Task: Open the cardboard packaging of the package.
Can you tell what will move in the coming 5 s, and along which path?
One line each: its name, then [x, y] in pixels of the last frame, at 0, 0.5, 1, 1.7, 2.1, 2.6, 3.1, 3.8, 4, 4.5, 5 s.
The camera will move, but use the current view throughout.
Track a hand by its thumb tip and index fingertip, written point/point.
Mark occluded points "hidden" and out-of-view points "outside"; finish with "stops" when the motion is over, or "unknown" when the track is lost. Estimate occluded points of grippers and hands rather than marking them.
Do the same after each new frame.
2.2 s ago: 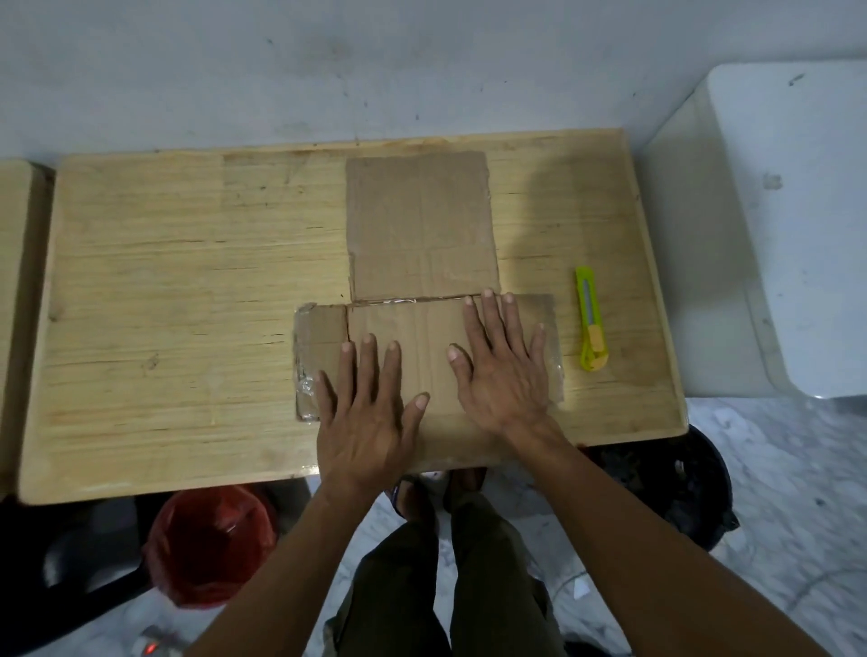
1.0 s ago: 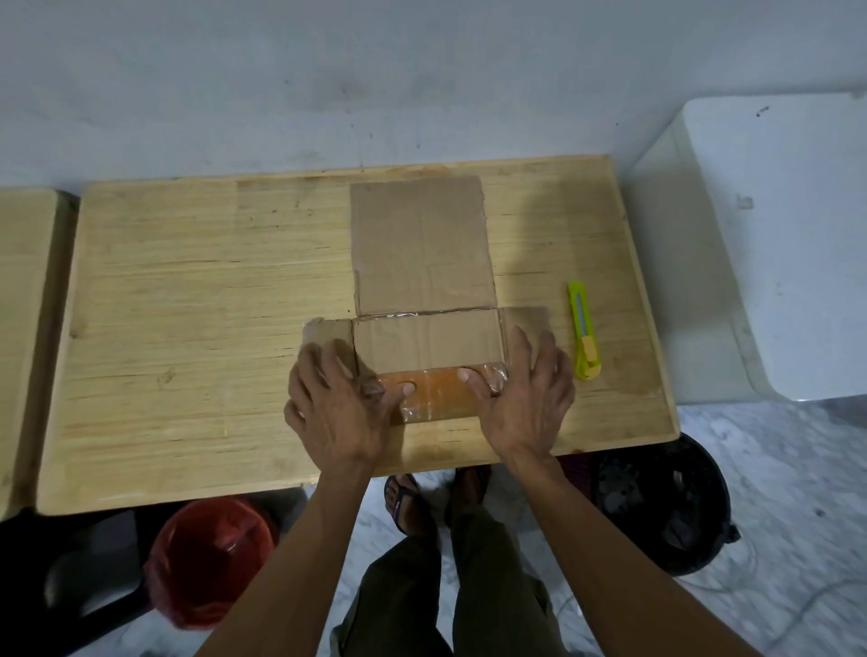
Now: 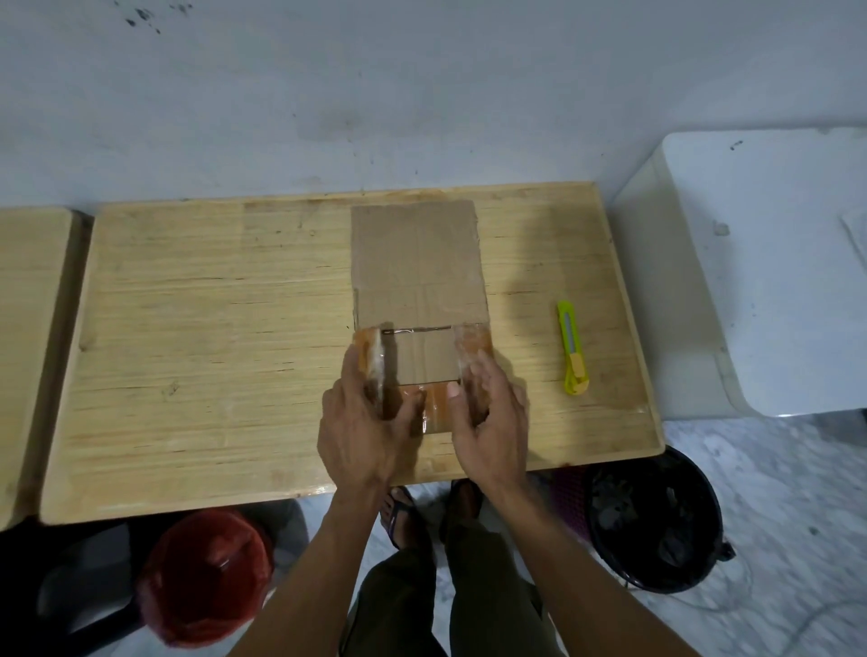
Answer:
taped brown cardboard packaging: [421, 332] [421, 329] [423, 323] [424, 321] [422, 321] [422, 323] [419, 311] [425, 347] [430, 364] [433, 392] [433, 401]
left hand: [415, 390]/[347, 345] [370, 350]/[347, 324] [383, 341]/[340, 296] [391, 339]/[349, 291] [385, 350]/[370, 311] [386, 349]/[363, 297] [372, 300]/[368, 292] [301, 282]/[362, 305] [351, 297]/[375, 321] [383, 332]/[382, 344] [389, 339]/[386, 329]
right hand: [451, 387]/[475, 347] [475, 338]/[480, 315] [457, 343]/[490, 288] [453, 338]/[493, 280] [452, 337]/[493, 283] [466, 326]/[487, 283] [497, 292]/[485, 280] [526, 281]/[494, 294] [491, 294]/[475, 303] [468, 318]/[466, 309] [463, 344]/[462, 321]

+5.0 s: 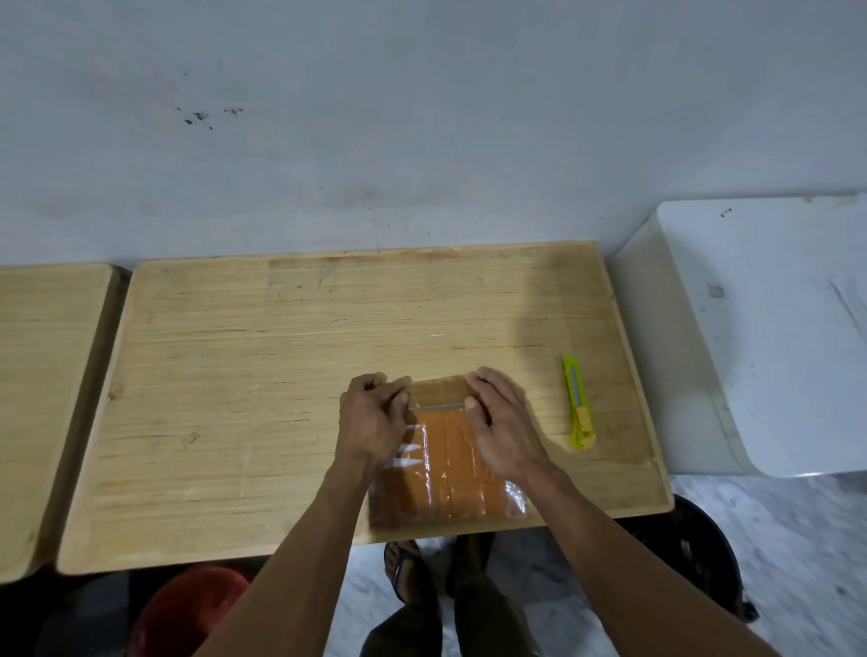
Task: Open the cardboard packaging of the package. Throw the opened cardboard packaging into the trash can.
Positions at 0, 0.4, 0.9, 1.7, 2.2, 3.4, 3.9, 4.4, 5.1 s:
taped brown cardboard packaging: [443, 454] [441, 460] [438, 456] [435, 423] [435, 420] [447, 427] [536, 461] outside outside
left hand: [401, 393]/[399, 382] [403, 414]/[403, 401] [418, 425]/[402, 390] [420, 414]/[395, 377] [420, 418]/[392, 378] [426, 417]/[392, 374] [510, 429]/[503, 361] outside outside
right hand: [472, 399]/[471, 375] [465, 414]/[471, 387] [458, 425]/[474, 386] [455, 414]/[474, 374] [450, 415]/[474, 375] [488, 393]/[513, 353] [608, 459]/[676, 411] outside outside

